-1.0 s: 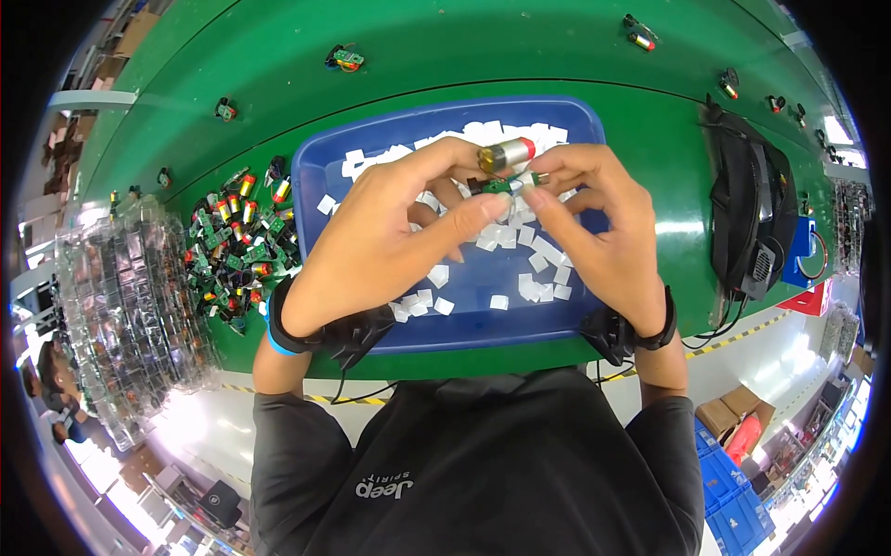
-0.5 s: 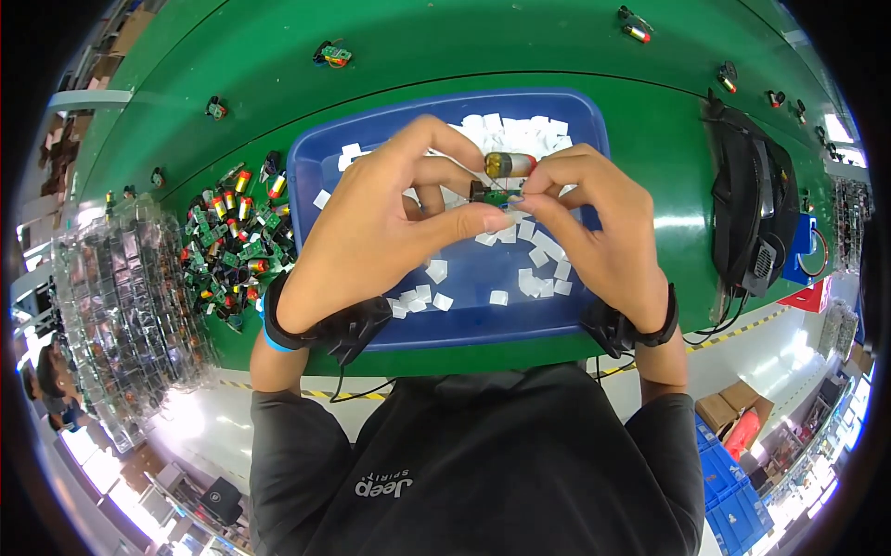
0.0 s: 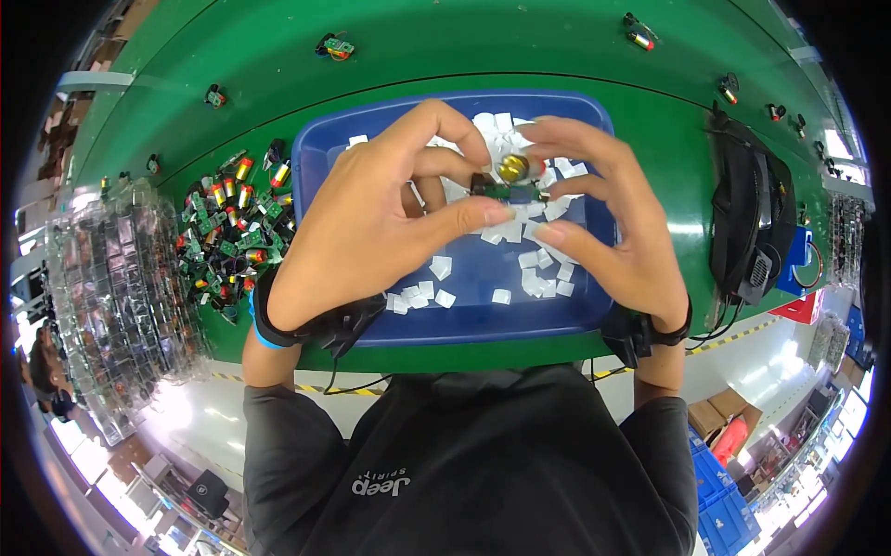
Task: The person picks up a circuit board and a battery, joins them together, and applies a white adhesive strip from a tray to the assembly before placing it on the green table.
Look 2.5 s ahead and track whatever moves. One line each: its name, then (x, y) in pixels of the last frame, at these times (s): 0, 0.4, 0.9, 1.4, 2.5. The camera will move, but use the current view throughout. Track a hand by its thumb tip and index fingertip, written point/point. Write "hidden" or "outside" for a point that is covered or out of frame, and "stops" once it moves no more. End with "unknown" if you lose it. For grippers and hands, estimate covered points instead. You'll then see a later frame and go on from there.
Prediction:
green circuit board with wired cylindrical battery: (511, 179) (526, 211) (524, 223) (515, 226) (526, 224)
left hand: (495, 209)/(468, 166) (492, 225)/(486, 193) (488, 209)/(493, 184) (481, 218)/(487, 190) (497, 194)/(512, 198)
right hand: (542, 198)/(548, 163) (532, 230)/(543, 193) (524, 238)/(534, 191) (530, 238)/(537, 189) (544, 229)/(536, 215)

